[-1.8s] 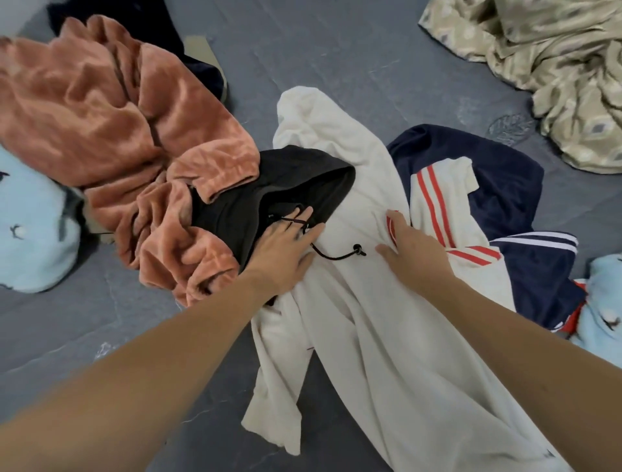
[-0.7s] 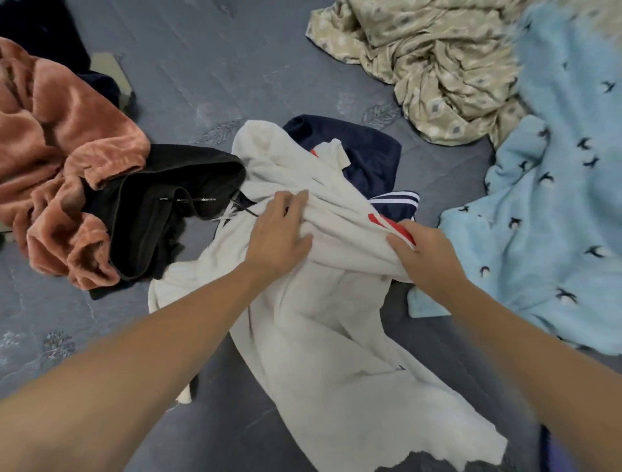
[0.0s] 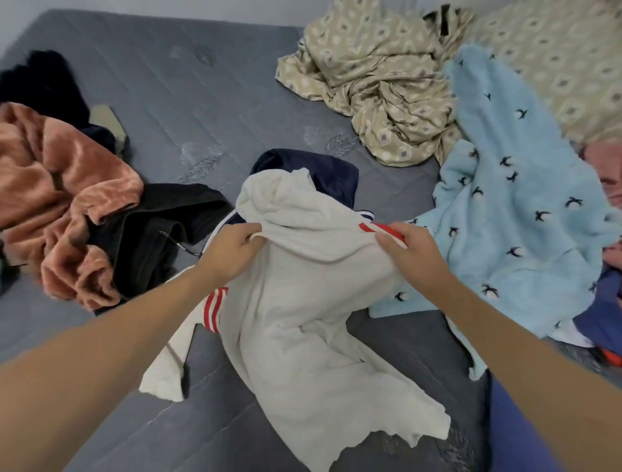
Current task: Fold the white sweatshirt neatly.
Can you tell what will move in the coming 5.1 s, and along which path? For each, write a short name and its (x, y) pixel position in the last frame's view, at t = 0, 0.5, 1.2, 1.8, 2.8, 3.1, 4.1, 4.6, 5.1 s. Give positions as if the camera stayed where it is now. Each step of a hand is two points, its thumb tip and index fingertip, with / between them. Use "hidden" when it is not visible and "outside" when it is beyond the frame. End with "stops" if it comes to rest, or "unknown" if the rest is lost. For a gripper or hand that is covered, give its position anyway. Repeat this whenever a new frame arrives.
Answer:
white hooded sweatshirt with red stripes: (301, 307) (344, 288) hidden outside hidden hidden hidden hidden hidden
left hand: (263, 236)/(254, 250) (123, 79)/(101, 135) unknown
right hand: (378, 233)/(385, 250) outside unknown

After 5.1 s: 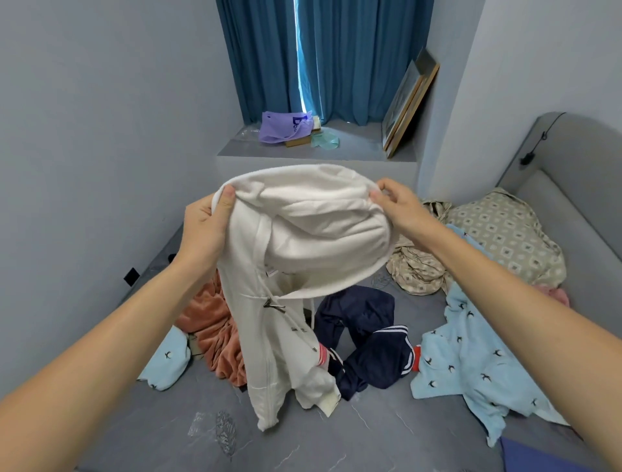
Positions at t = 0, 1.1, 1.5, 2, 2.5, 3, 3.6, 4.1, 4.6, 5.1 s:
white hooded sweatshirt with red stripes: (287, 277) (276, 286) (266, 284) (283, 305) (311, 319) (320, 315) (351, 307) (345, 374) outside (302, 381)
left hand: (232, 185)/(240, 214) (248, 153)/(262, 159) (199, 134)/(204, 149) (235, 208)/(227, 203) (261, 269)/(266, 262) (273, 290)/(277, 276) (273, 236)/(276, 234) (253, 288)/(260, 282) (163, 367)/(176, 359) (260, 295)/(267, 290)
right hand: (366, 191)/(367, 203) (314, 295)/(299, 274) (301, 279)/(301, 288) (311, 255)/(296, 258) (321, 222)/(304, 221) (361, 218)/(351, 230) (420, 237)/(440, 249) (441, 277)/(456, 294) (382, 371)/(390, 394) (359, 296)/(363, 305)

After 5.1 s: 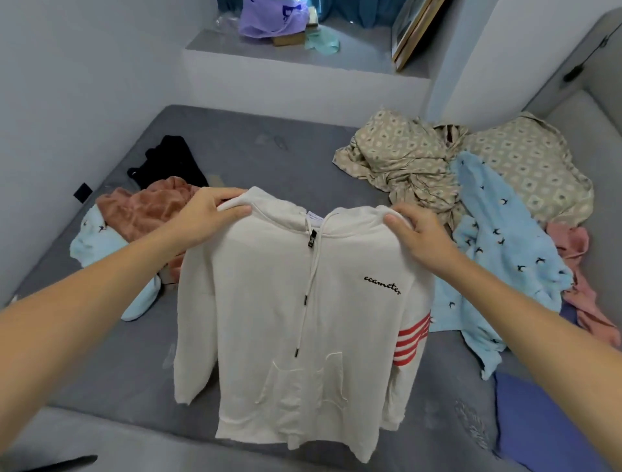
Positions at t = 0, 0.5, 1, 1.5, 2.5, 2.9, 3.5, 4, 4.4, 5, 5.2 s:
white hooded sweatshirt with red stripes: (306, 321) (313, 296) (310, 293) (310, 293) (313, 282) (313, 276) (310, 294) (313, 306) (318, 304) (327, 296) (327, 296)
left hand: (248, 208)/(259, 202) (281, 229)/(277, 235) (283, 237)/(281, 244) (298, 227)/(293, 228) (302, 208)/(293, 211) (296, 199)/(294, 194) (299, 229)/(294, 218) (347, 281)/(346, 267) (369, 278)/(372, 266) (389, 269)/(379, 268) (389, 266)/(383, 269)
right hand: (388, 217)/(391, 229) (353, 234)/(357, 242) (343, 248)/(352, 253) (333, 230)/(339, 233) (337, 214)/(345, 218) (352, 200)/(354, 204) (332, 239)/(340, 227) (368, 278)/(376, 267) (382, 299)/(395, 294) (418, 285)/(420, 289) (416, 282)/(418, 289)

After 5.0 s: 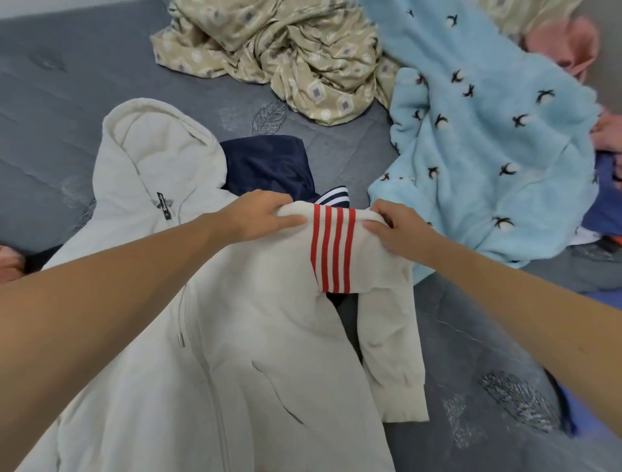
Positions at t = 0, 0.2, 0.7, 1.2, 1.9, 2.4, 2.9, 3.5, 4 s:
white hooded sweatshirt with red stripes: (209, 321) (207, 324) (215, 310) (219, 296) (235, 287) (246, 285) (268, 289) (282, 298) (273, 305)
left hand: (306, 217)/(291, 220) (305, 209)/(298, 219) (305, 187)/(299, 197) (329, 172)/(317, 187) (334, 165)/(323, 180) (332, 166)/(332, 176) (341, 173)/(344, 182) (366, 176)/(358, 185) (380, 177)/(362, 190)
right hand: (367, 221)/(373, 226) (362, 220)/(371, 230) (388, 243)/(389, 241) (421, 200)/(431, 209) (452, 186)/(476, 199) (481, 193)/(504, 209) (535, 205)/(567, 219) (579, 199)/outside (590, 214)/(596, 225)

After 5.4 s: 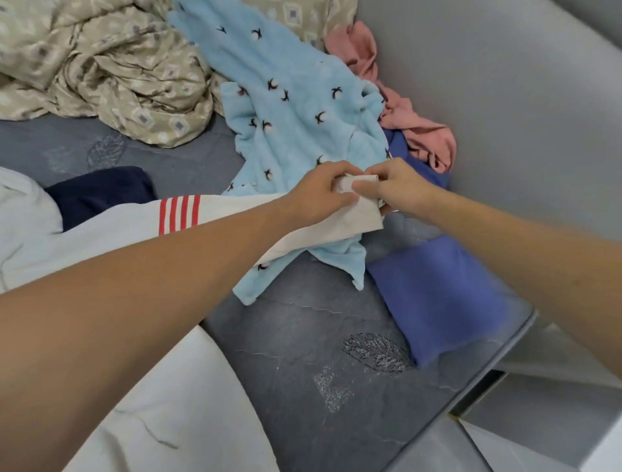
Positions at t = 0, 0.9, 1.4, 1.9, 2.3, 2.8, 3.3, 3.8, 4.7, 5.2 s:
white hooded sweatshirt with red stripes: (126, 399) (57, 307) (4, 442) outside outside outside outside outside outside outside
left hand: (352, 198)/(357, 180) (288, 186)/(287, 196) outside outside outside outside outside outside outside outside
right hand: (357, 185)/(360, 194) (298, 172)/(311, 176) (75, 249)/(118, 240) outside outside outside outside outside outside outside

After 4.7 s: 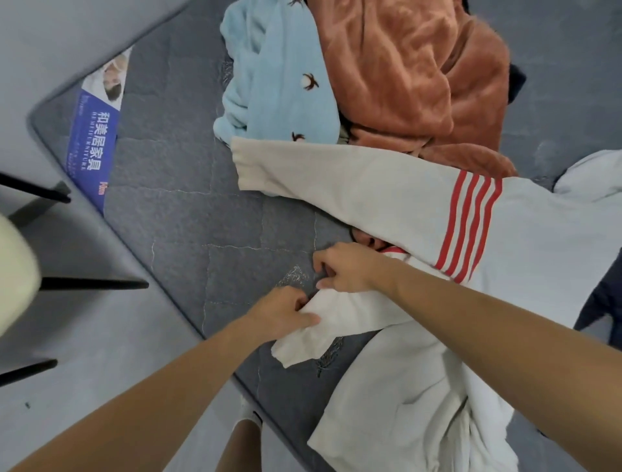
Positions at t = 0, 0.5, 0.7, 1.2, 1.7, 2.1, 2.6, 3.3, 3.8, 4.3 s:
white hooded sweatshirt with red stripes: (476, 302) (466, 323) (462, 334) (454, 324) (483, 296) (466, 304) (474, 323) (474, 332) (472, 325) (474, 314)
left hand: (318, 319)/(292, 316) (270, 220)/(265, 224) (252, 207)/(253, 200) (256, 166)/(249, 184) (224, 210)/(225, 220) (246, 207)/(237, 205) (265, 199)/(261, 196) (256, 182)/(259, 183) (251, 174)/(258, 186) (247, 166)/(249, 171)
right hand: (319, 283)/(322, 273) (308, 200)/(315, 205) (318, 193)/(327, 193) (351, 194)/(344, 187) (326, 250)/(331, 253) (396, 212)/(409, 177) (402, 261)/(410, 246) (477, 276)/(466, 278) (431, 242)/(431, 234) (415, 211)/(431, 209)

